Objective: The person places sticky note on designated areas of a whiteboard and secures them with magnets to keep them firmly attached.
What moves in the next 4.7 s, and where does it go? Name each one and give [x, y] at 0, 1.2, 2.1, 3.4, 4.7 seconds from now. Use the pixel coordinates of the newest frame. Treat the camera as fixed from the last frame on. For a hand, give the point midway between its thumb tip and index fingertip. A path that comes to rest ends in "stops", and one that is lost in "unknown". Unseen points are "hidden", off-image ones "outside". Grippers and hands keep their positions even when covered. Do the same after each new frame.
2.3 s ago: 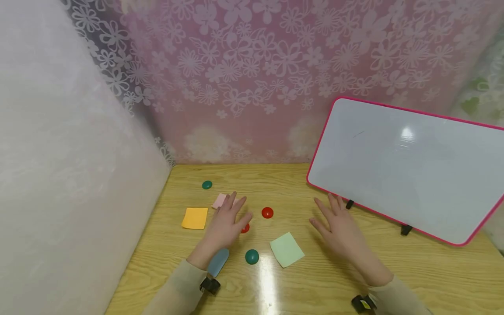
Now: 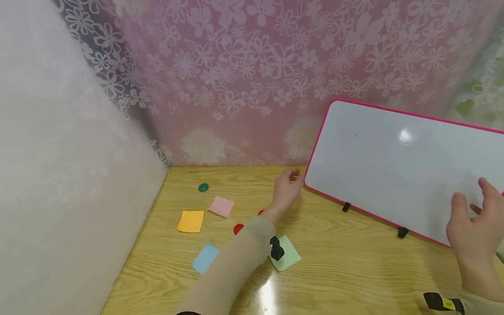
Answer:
pink-framed whiteboard: [406, 171] [406, 170] [406, 172] [381, 168] [353, 162]
left hand: [307, 172] [313, 171] [311, 174] [297, 181] [278, 184]
right hand: [475, 186] [503, 202] [491, 205] [462, 188] [428, 174]

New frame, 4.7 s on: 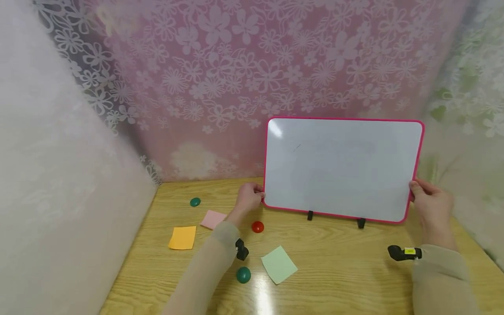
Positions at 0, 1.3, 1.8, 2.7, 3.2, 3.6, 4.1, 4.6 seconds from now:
pink-framed whiteboard: [341, 170] [318, 167] stops
left hand: [270, 194] [255, 199] [255, 200] [252, 202] [245, 230] [241, 241] [241, 244] [241, 245]
right hand: [412, 179] [386, 171] [386, 169] [397, 171] [340, 203] [303, 238] [285, 246] [283, 248]

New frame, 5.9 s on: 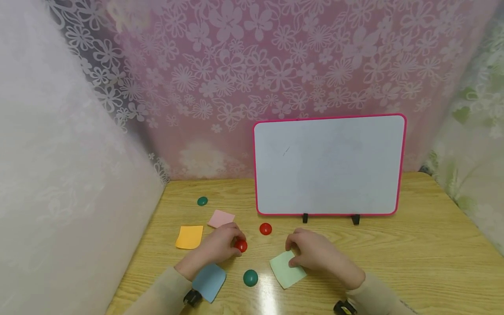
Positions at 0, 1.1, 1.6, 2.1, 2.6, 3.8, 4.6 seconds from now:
light green sticky note: [287, 269] [288, 268] [288, 269] [290, 271] [288, 262] [287, 236] [285, 223]
round red magnet: [241, 246] [242, 245] [242, 245] [242, 246] [242, 246] [243, 237] [245, 224]
left hand: [249, 247] [249, 247] [249, 247] [249, 247] [249, 247] [250, 239] [253, 226]
right hand: [294, 258] [295, 258] [291, 257] [293, 258] [293, 250] [298, 225] [298, 214]

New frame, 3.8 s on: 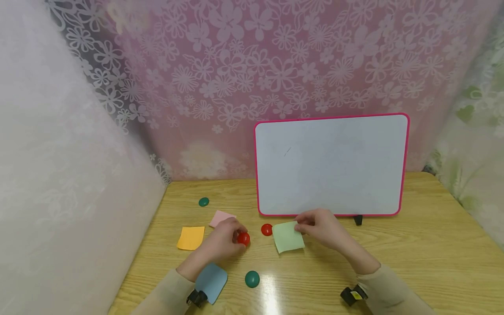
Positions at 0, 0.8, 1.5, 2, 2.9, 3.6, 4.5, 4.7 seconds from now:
light green sticky note: [288, 237] [286, 224] [288, 213] [288, 205] [288, 183] [283, 167] [278, 152] [278, 150]
round red magnet: [244, 238] [246, 225] [246, 221] [247, 215] [255, 197] [255, 181] [268, 155] [269, 151]
left hand: [251, 240] [254, 227] [254, 222] [256, 217] [263, 198] [264, 182] [276, 156] [276, 152]
right hand: [300, 226] [299, 215] [302, 204] [303, 196] [304, 175] [299, 160] [293, 143] [293, 142]

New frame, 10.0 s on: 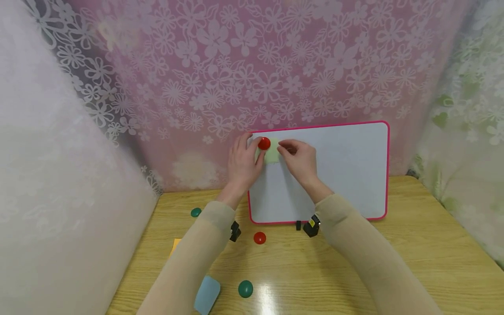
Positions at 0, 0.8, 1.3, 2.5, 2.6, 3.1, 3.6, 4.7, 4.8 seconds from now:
left hand: [267, 145] [253, 180] [242, 205] [204, 232] [201, 233] [192, 238] [188, 238] stops
right hand: [284, 145] [278, 176] [275, 200] [277, 233] [276, 234] [273, 242] [260, 262] [245, 289] [245, 289]

